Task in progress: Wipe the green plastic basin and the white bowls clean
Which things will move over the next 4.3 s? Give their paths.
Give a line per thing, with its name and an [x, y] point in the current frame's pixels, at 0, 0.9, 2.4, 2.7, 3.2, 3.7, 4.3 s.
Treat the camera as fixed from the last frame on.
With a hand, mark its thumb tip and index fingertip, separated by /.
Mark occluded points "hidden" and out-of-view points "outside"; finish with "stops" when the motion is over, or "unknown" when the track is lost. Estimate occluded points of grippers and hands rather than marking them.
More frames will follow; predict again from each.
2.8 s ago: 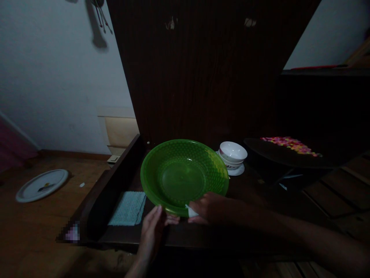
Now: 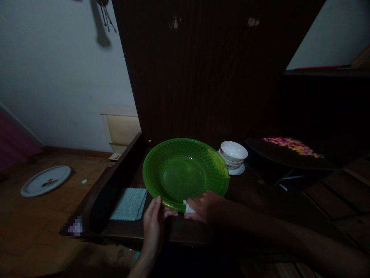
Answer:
white tissue: [189, 208] [191, 207] [187, 212] [185, 212] [192, 211] [199, 206] [196, 208]
left hand: [164, 198]/[168, 201] [156, 196]/[156, 200] [177, 211]/[180, 221] [174, 211]/[178, 213] [160, 199]/[161, 197] [153, 186]/[153, 192] [189, 214]/[188, 204]
right hand: [186, 219]/[191, 207] [191, 218]/[195, 208] [185, 223]/[188, 210] [185, 225]/[188, 212] [192, 222]/[195, 211] [201, 216]/[202, 205] [196, 218]/[197, 206]

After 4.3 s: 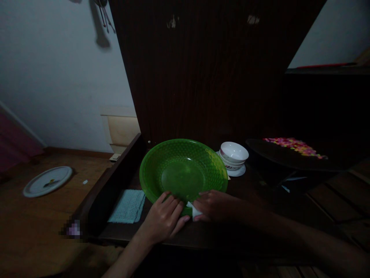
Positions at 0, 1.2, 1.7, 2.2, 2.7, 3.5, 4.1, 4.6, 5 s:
white tissue: [195, 210] [205, 204] [199, 212] [189, 216] [200, 209] [208, 208] [203, 211] [215, 192] [218, 180]
left hand: [187, 217]/[187, 207] [159, 192]/[154, 205] [187, 213]/[182, 217] [183, 206]/[177, 213] [165, 195]/[161, 208] [185, 210]/[178, 213] [192, 216]/[181, 215] [180, 211]/[170, 210] [182, 210]/[170, 208]
right hand: [195, 221]/[196, 208] [208, 211]/[205, 205] [198, 219]/[195, 209] [188, 223]/[190, 213] [201, 217]/[199, 208] [208, 209]/[203, 204] [203, 216]/[200, 209] [217, 191]/[208, 189] [218, 181]/[210, 181]

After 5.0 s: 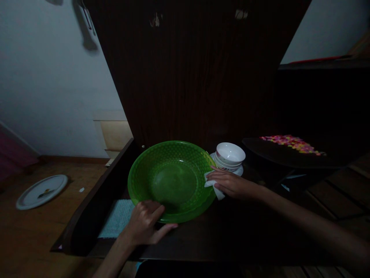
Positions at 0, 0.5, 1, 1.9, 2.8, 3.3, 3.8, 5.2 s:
green plastic basin: [173, 181] [174, 182] [173, 182] [172, 183] [173, 182] [172, 182] [172, 181] [178, 188]
white tissue: [214, 185] [211, 198] [213, 177] [207, 166] [197, 153] [206, 187] hidden [166, 152]
left hand: [175, 222]/[163, 220] [175, 223]/[161, 222] [174, 223]/[160, 220] [176, 223]/[161, 222] [178, 222]/[165, 221] [178, 222]/[166, 219] [179, 222]/[167, 218] [183, 232]/[168, 229]
right hand: [214, 186]/[206, 186] [213, 200]/[204, 198] [217, 178]/[205, 175] [208, 169]/[204, 155] [199, 158]/[191, 145] [209, 191]/[209, 193] unknown

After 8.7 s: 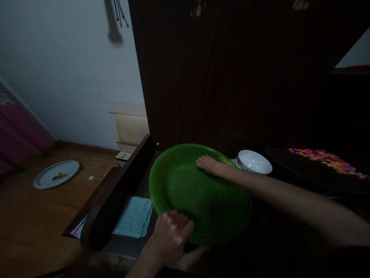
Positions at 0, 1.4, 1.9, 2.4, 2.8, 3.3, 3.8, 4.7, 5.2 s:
white tissue: hidden [220, 218] [190, 184] [170, 161] [163, 183] [177, 160] [169, 165] [168, 167] [190, 160]
left hand: [207, 244]/[190, 237] [205, 246]/[191, 236] [207, 247]/[191, 239] [209, 249]/[192, 240] [212, 251]/[193, 241] [210, 248]/[194, 241] [210, 247]/[194, 241] [209, 246]/[194, 241] [206, 247]/[189, 240]

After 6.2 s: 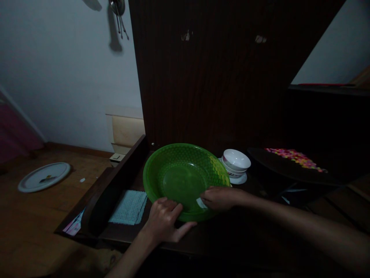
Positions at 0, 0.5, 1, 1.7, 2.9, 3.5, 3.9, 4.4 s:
green plastic basin: [187, 181] [187, 181] [183, 180] [184, 177] [176, 161] [180, 156] [174, 157] [171, 159]
white tissue: [202, 203] [158, 190] [184, 212] [205, 193] [182, 134] [160, 152] [185, 123] [169, 117]
left hand: [193, 220]/[181, 215] [192, 222]/[185, 211] [191, 216]/[184, 208] [172, 211]/[175, 210] [154, 169]/[152, 179] [150, 171]/[153, 171] [138, 167]/[145, 174] [128, 165]/[139, 165]
right hand: [205, 202]/[207, 206] [168, 198]/[159, 206] [182, 215]/[177, 223] [222, 202]/[207, 199] [184, 145]/[172, 130] [165, 169]/[152, 153] [185, 125]/[174, 115] [171, 120]/[161, 115]

